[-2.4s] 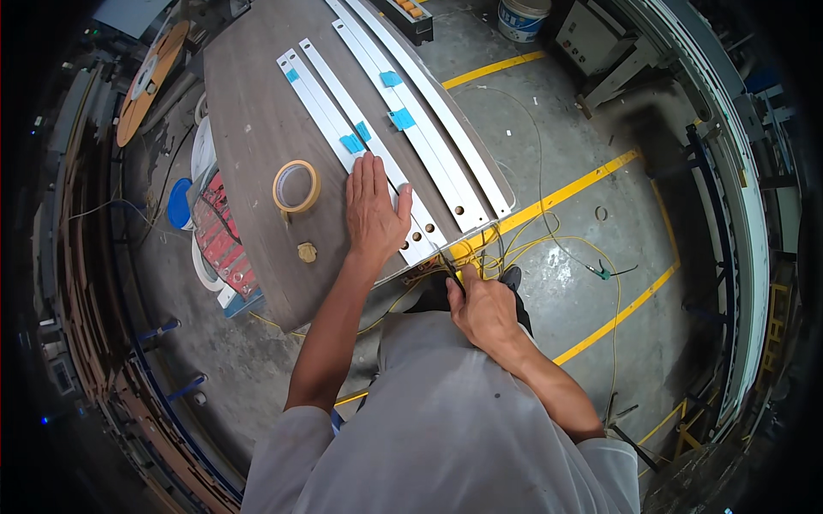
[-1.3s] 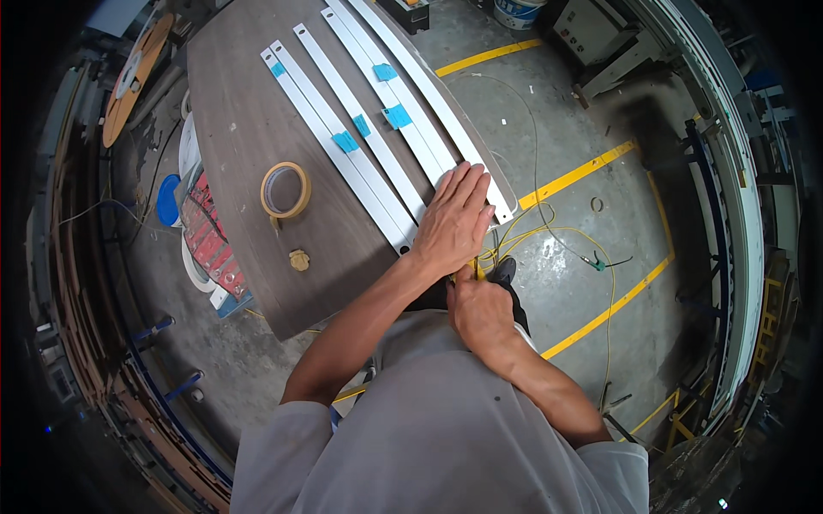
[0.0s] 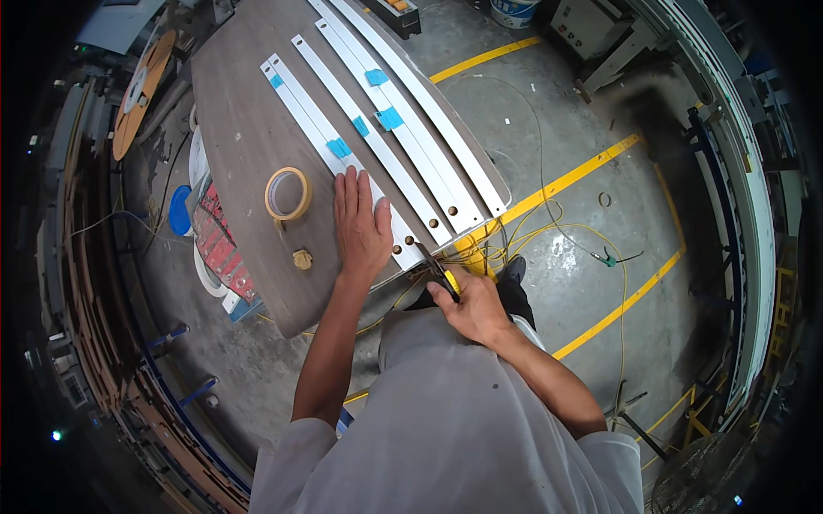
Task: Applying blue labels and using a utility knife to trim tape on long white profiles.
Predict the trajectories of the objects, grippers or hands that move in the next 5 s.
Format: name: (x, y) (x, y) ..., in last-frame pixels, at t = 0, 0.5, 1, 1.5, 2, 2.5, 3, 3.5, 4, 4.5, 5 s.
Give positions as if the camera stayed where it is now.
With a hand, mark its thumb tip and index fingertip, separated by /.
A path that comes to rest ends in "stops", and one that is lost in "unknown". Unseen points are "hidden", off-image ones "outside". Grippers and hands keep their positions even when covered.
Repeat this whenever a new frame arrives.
yellow and black utility knife: (442, 275) (448, 273) (453, 273) (453, 282) (452, 277) (447, 272) (472, 266) (447, 274) stops
left hand: (382, 202)/(364, 174) (386, 205)/(364, 174) (381, 202)/(361, 173) (375, 192)/(358, 164) (382, 196)/(364, 167) (382, 199)/(362, 170) (476, 208)/(470, 170) (376, 192)/(343, 171) unknown
right hand: (437, 286)/(443, 260) (444, 279)/(455, 281) (452, 279)/(462, 282) (447, 287)/(459, 285) (447, 284)/(465, 290) (442, 279)/(458, 285) (445, 284)/(460, 275) (439, 285)/(450, 271) (439, 286)/(447, 266) (440, 286)/(452, 284) (441, 283)/(452, 283)

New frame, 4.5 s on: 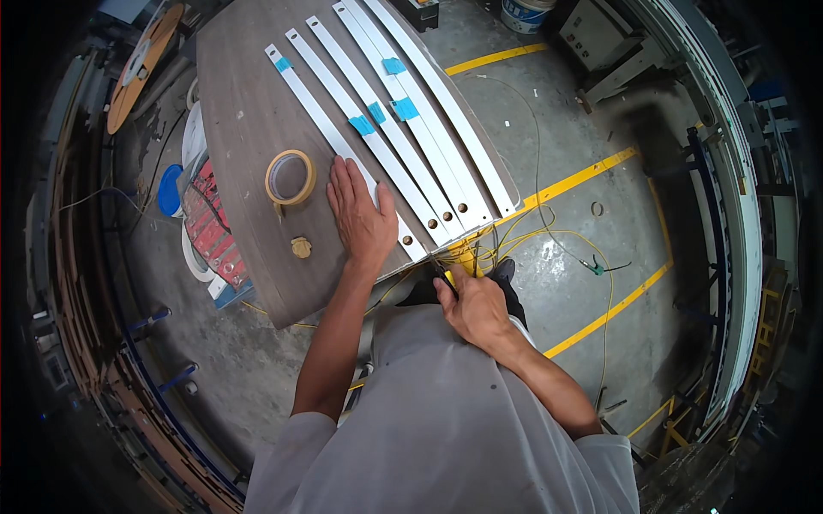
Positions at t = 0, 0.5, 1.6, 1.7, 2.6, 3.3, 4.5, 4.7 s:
yellow and black utility knife: (447, 276) (446, 274) (442, 250) (440, 249) (516, 210) (479, 176) (481, 161) (493, 156)
white strip with blue label near its end: (326, 126) (327, 126) (303, 133) (303, 133) (299, 128) (341, 113) (342, 116) (337, 133)
white strip with small blue middle label: (374, 111) (374, 111) (374, 111) (374, 111) (374, 111) (374, 111) (368, 105) (360, 119)
white strip with large blue label: (403, 107) (403, 107) (403, 107) (403, 107) (403, 107) (403, 107) (383, 99) (373, 112)
long white profile with blue label: (396, 66) (396, 66) (396, 66) (396, 66) (396, 66) (396, 66) (383, 60) (373, 63)
long plain white profile: (426, 71) (426, 71) (426, 71) (426, 71) (426, 71) (405, 54) (392, 58) (383, 60)
right hand: (441, 283)/(453, 282) (441, 279)/(452, 280) (429, 261)/(449, 245) (429, 255)/(449, 243) (499, 211)/(516, 199) (474, 191)/(473, 172) (477, 182)/(476, 173) (484, 174)/(483, 167)

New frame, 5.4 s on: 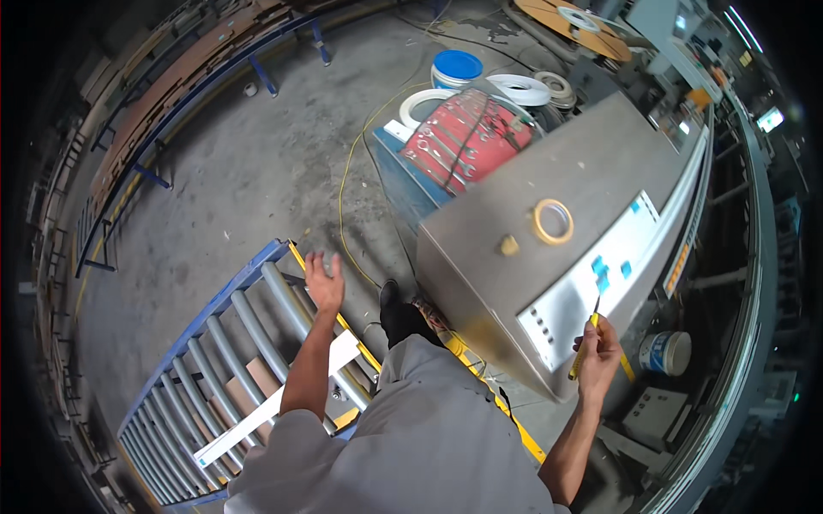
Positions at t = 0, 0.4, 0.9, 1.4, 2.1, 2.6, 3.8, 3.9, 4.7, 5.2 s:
yellow and black utility knife: (590, 329) (605, 225) (598, 209) (589, 191) (589, 191) (589, 191) hidden hidden hidden hidden
left hand: (335, 259)/(320, 253) (287, 288)/(280, 288) (268, 257)/(262, 258) (268, 200)/(265, 207) (276, 92)/(274, 95) (340, 53)/(340, 54) (477, 6)/(472, 8) (473, 6)/(469, 7) (536, 0)/(533, 1) (560, 17)/(557, 17)
right hand: (587, 326)/(590, 316) (602, 238)/(613, 237) (579, 157)/(601, 156) (416, 113)/(425, 112) (369, 48)/(379, 50) (440, 34)/(449, 38) (516, 2)/(521, 7) (528, 1)/(532, 6) (570, 7)/(574, 12) (601, 27)/(603, 32)

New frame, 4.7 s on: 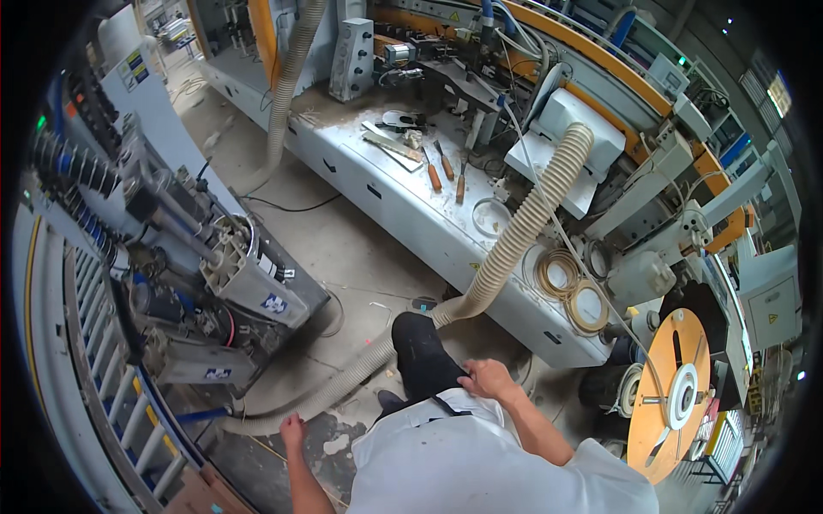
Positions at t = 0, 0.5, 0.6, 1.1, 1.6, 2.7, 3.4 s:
left hand: (296, 412)/(302, 419) (321, 345)/(324, 354) (319, 325)/(321, 336) (322, 234)/(321, 245) (304, 176)/(301, 184) (332, 176)/(326, 183) (364, 198)/(356, 201)
right hand: (460, 382)/(465, 368) (422, 263)/(429, 260) (425, 237)/(432, 235) (457, 244)/(459, 254) (406, 233)/(408, 241) (365, 286)/(364, 294) (360, 324)/(353, 325)

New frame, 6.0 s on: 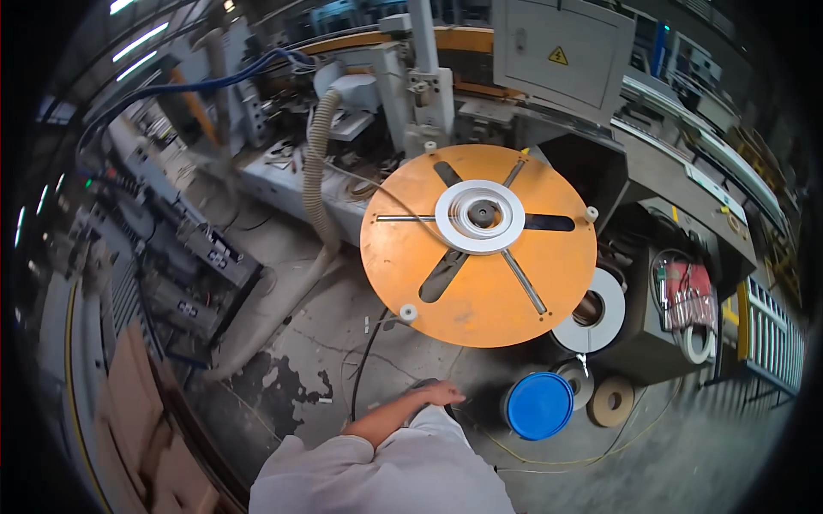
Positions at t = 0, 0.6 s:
left hand: (463, 392)/(453, 397) (420, 416)/(409, 419)
right hand: outside (507, 491)/(503, 493)

